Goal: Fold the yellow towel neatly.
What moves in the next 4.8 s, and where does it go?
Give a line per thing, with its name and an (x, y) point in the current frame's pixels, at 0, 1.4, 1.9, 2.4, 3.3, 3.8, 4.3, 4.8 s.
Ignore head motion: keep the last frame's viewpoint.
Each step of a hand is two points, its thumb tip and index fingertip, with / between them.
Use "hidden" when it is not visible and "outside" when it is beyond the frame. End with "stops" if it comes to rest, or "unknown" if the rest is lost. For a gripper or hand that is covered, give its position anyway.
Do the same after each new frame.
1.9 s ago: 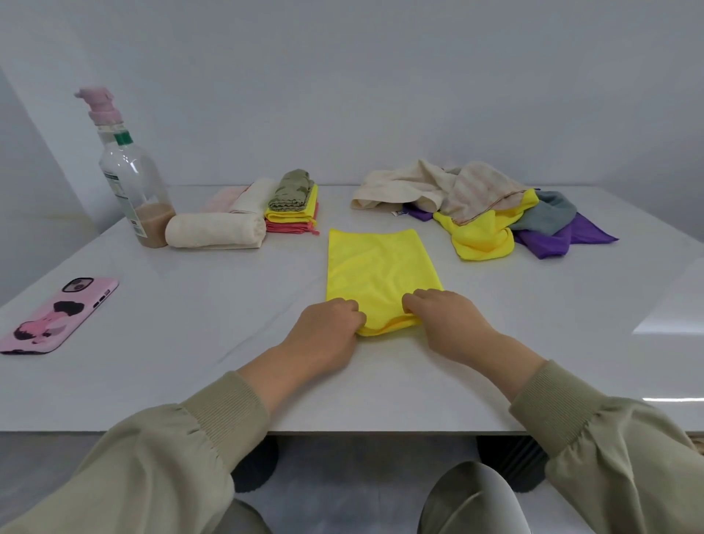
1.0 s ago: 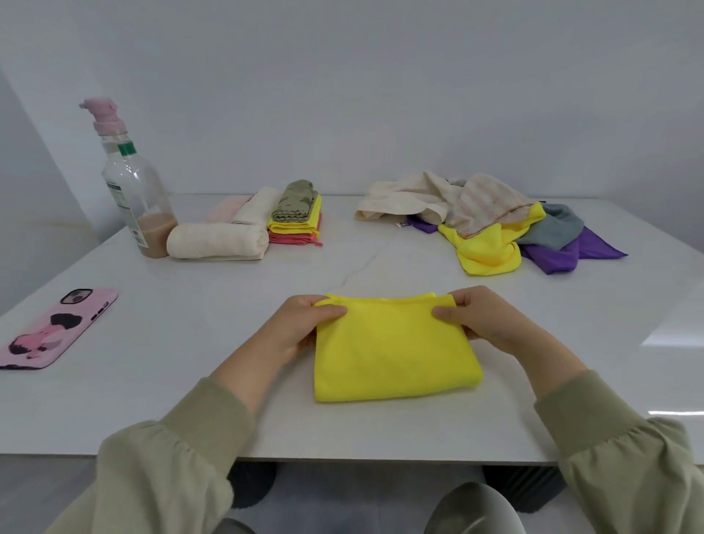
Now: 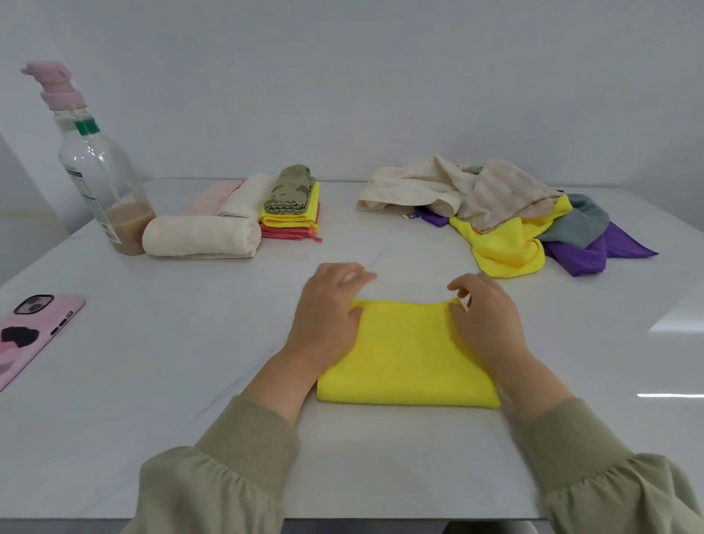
yellow towel: (405, 352) (397, 341) (408, 339) (408, 336) (405, 314) (405, 322) (404, 326) (400, 328)
left hand: (360, 307)/(372, 272) (381, 325)/(377, 289) (370, 306)/(346, 304) (361, 317)/(370, 283) (339, 270)/(356, 282) (360, 321)/(366, 296) (389, 339)/(382, 331) (383, 348)/(379, 335)
right hand: (453, 302)/(448, 288) (404, 317)/(406, 286) (429, 307)/(451, 310) (431, 311)/(439, 284) (441, 297)/(428, 285) (440, 318)/(430, 299) (426, 322)/(419, 319) (414, 344)/(415, 325)

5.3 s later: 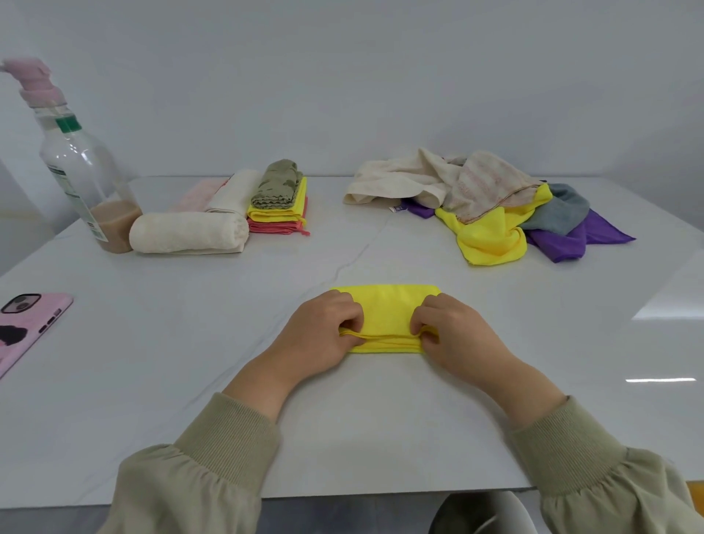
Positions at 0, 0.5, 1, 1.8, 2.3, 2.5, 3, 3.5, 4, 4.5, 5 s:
yellow towel: (387, 318) (384, 320) (385, 319) (353, 283) (304, 246) (284, 252) (200, 269) (168, 271) stops
yellow towel: (492, 236) (492, 236) (492, 236) (492, 236) (492, 236) (492, 236) (492, 236) (492, 236) (492, 236) (490, 228) (395, 256)
left hand: (362, 339)/(351, 332) (373, 314)/(362, 293) (360, 316)/(334, 285) (318, 268)/(323, 266) (268, 235)/(248, 216) (236, 238)/(222, 216) (183, 265)/(179, 242) (222, 263)/(229, 266) (354, 265)/(352, 243) (369, 265)/(375, 253) (355, 245)/(358, 238)
right hand: (432, 334)/(419, 334) (399, 292)/(412, 302) (420, 307)/(435, 280) (379, 271)/(371, 261) (330, 252)/(331, 250) (316, 258)/(314, 255) (215, 279)/(220, 273) (274, 258)/(266, 249) (409, 267)/(401, 252) (460, 263)/(464, 257) (433, 277)/(438, 236)

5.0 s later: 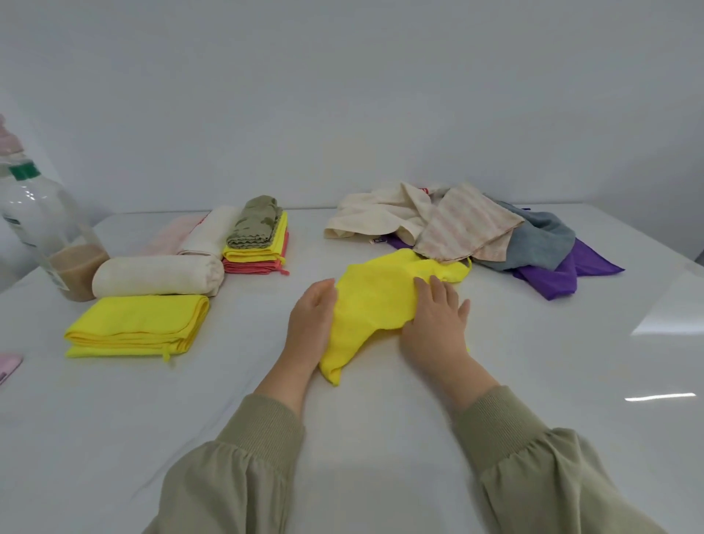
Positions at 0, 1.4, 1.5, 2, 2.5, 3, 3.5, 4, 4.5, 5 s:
yellow towel: (376, 297) (369, 292) (375, 276) (366, 234) (404, 245) (378, 228) (378, 223) (403, 282) (384, 336) (383, 316)
left hand: (333, 288)/(337, 280) (325, 261)/(326, 240) (322, 225)/(319, 204) (255, 139)/(255, 75) (341, 138)/(330, 133) (259, 164)/(271, 169) (227, 123)/(220, 151) (247, 138)/(247, 148) (265, 257)/(273, 257) (274, 245)/(281, 242)
right hand: (417, 319)/(420, 275) (407, 258)/(402, 262) (404, 221)/(397, 226) (426, 68)/(448, 77) (424, 82)/(436, 102) (479, 52)/(472, 74) (548, 73)/(546, 64) (612, 93)/(591, 69) (473, 231)/(476, 231) (474, 231)/(468, 231)

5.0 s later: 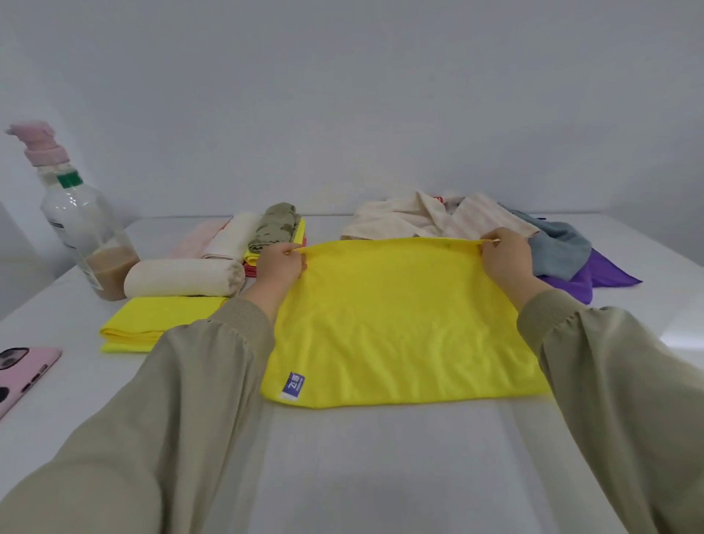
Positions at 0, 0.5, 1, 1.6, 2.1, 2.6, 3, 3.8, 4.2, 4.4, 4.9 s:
yellow towel: (398, 323) (403, 351) (404, 362) (399, 314) (399, 316) (398, 320) (392, 339) (396, 339) (398, 350) (404, 348) (421, 343)
left hand: (294, 251)/(301, 248) (269, 337)/(268, 307) (259, 364)/(280, 347) (277, 324)/(283, 311) (279, 337)/(291, 329) (364, 335)/(359, 326) (360, 308)/(362, 284) (326, 319)/(311, 296) (299, 322)/(270, 312) (300, 336)/(274, 327) (350, 241)/(376, 233)
right hand: (490, 240)/(484, 240) (542, 324)/(538, 299) (548, 347)/(534, 338) (524, 313)/(520, 297) (526, 329)/(511, 316) (435, 321)/(433, 320) (402, 316)/(397, 304) (467, 320)/(479, 307) (427, 321)/(425, 300) (374, 342)/(374, 312) (407, 184)/(370, 227)

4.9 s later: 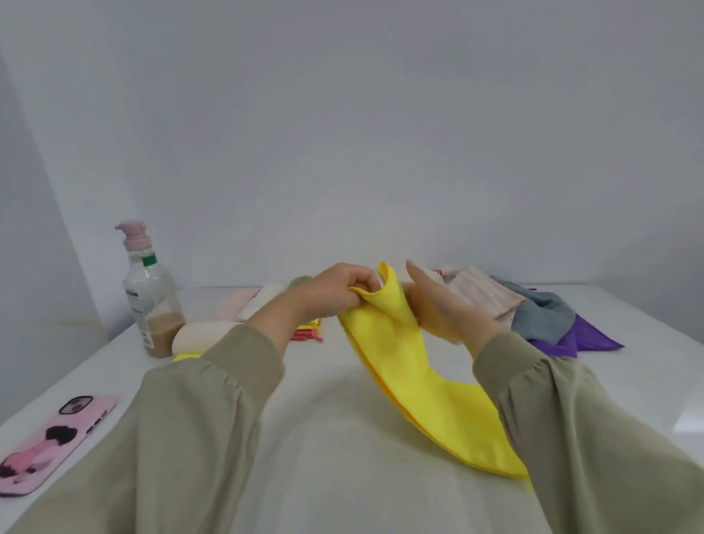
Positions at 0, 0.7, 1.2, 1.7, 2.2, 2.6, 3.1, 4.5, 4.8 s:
yellow towel: (416, 385) (402, 336) (391, 298) (408, 389) (389, 354) (397, 375) (394, 381) (380, 392) (375, 391)
left hand: (360, 305)/(379, 299) (365, 234)/(369, 222) (373, 172)/(388, 181) (356, 257)/(341, 259) (353, 272)/(359, 268) (365, 348)/(367, 349) (359, 398)/(372, 389) (424, 404)/(410, 371) (419, 397)/(397, 367)
right hand: (403, 263)/(377, 294) (428, 198)/(426, 196) (454, 179)/(442, 185) (436, 250)/(446, 263) (414, 275)/(404, 270) (434, 346)/(426, 342) (445, 393)/(431, 391) (454, 364)/(437, 358) (423, 370)/(421, 355)

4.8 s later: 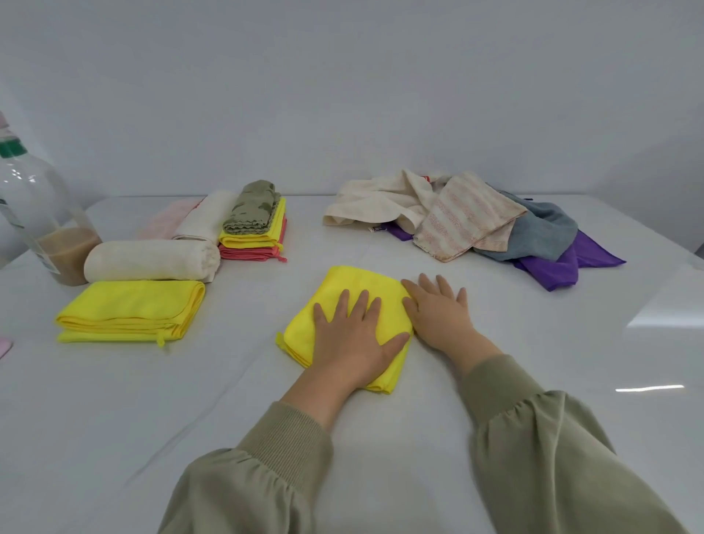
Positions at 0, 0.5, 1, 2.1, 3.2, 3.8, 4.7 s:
yellow towel: (350, 322) (379, 347) (376, 348) (366, 331) (366, 337) (370, 342) (344, 340)
left hand: (402, 329)/(376, 293) (339, 280)/(326, 285) (332, 306)/(309, 281) (317, 282)/(326, 288) (326, 340)/(333, 330) (356, 337)/(353, 311) (304, 333)/(309, 325)
right hand: (406, 296)/(404, 279) (414, 293)/(418, 266) (400, 304)/(413, 283) (413, 283)/(398, 277) (410, 338)/(392, 331) (385, 333)/(380, 302) (371, 303)/(374, 285)

